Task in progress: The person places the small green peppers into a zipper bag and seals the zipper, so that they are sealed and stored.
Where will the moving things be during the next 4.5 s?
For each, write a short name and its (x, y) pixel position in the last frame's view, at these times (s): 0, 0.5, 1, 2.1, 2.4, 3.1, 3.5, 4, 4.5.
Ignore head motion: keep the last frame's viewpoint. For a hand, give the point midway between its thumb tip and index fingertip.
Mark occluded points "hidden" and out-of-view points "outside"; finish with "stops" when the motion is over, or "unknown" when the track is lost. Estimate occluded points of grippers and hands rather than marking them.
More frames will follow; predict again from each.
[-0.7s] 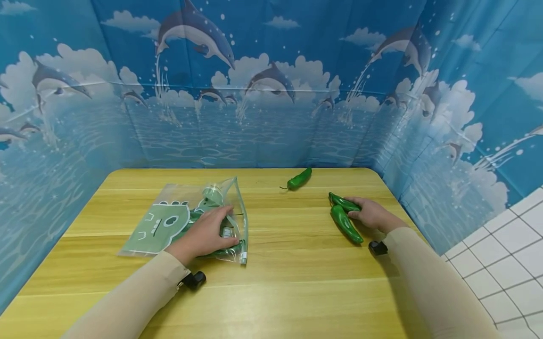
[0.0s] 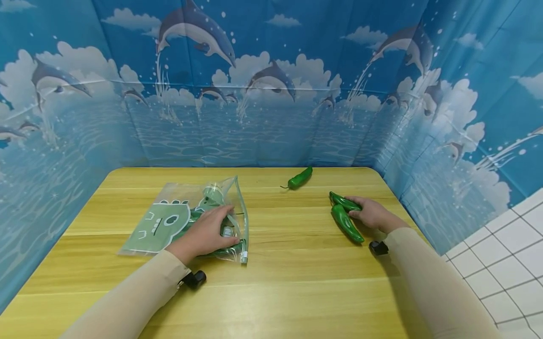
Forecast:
small green pepper: (344, 202) (344, 202) (344, 197) (260, 203) (255, 213) (253, 218) (249, 219) stops
right hand: (354, 205) (355, 205) (355, 198) (273, 207) (267, 216) (262, 220) stops

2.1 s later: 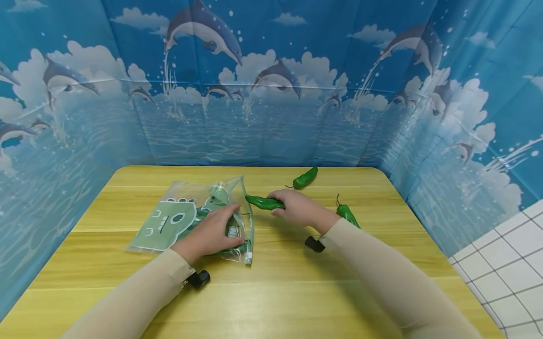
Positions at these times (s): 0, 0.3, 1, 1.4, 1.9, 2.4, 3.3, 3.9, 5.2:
small green pepper: (266, 202) (260, 212) (258, 217) (254, 218) (252, 218) (250, 217) (244, 217) (241, 219) (239, 221)
right hand: (278, 206) (272, 215) (267, 219) (261, 219) (263, 221) (263, 217) (257, 217) (257, 217) (267, 220)

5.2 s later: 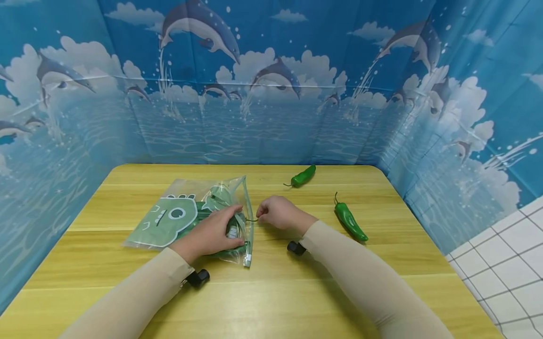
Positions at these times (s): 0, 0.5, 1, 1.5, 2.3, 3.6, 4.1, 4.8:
right hand: (265, 219) (259, 219) (254, 220) (255, 221) (253, 223) (295, 199) (314, 200) (337, 211)

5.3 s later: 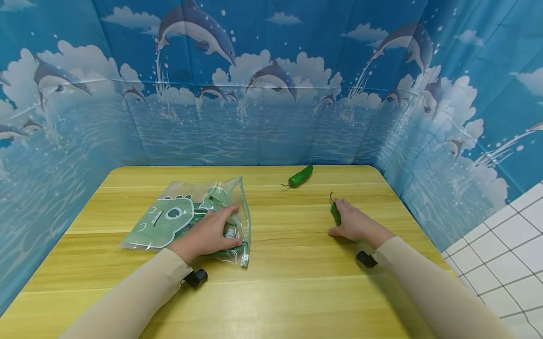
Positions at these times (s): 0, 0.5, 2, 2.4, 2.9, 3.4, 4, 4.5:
small green pepper: (338, 217) (339, 218) (341, 218) (340, 217) (336, 215) (310, 204) (273, 206) (266, 208)
right hand: (338, 215) (344, 216) (345, 217) (344, 217) (341, 215) (315, 205) (276, 205) (267, 208)

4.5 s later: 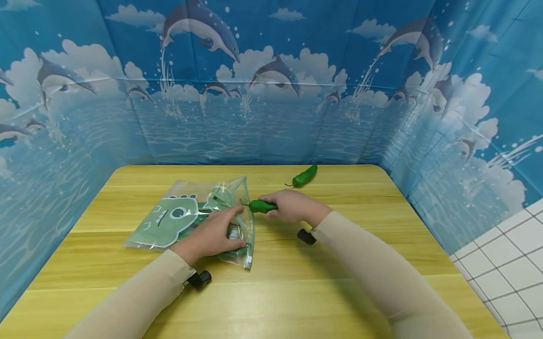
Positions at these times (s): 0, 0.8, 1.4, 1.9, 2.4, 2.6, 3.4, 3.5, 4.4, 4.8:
small green pepper: (266, 206) (256, 205) (250, 204) (248, 204) (247, 201) (247, 197) (247, 202) (246, 202) (246, 208) (244, 209)
right hand: (270, 207) (263, 206) (260, 205) (258, 203) (258, 197) (260, 195) (256, 199) (257, 198) (258, 205) (256, 208)

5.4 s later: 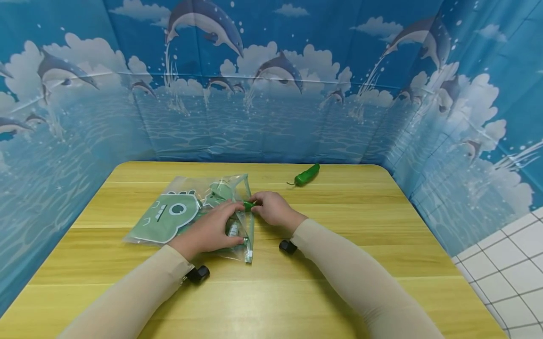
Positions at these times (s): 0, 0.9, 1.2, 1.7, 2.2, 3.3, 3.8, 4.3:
right hand: (258, 206) (254, 206) (253, 206) (253, 207) (258, 196) (293, 171) (305, 176) (309, 179)

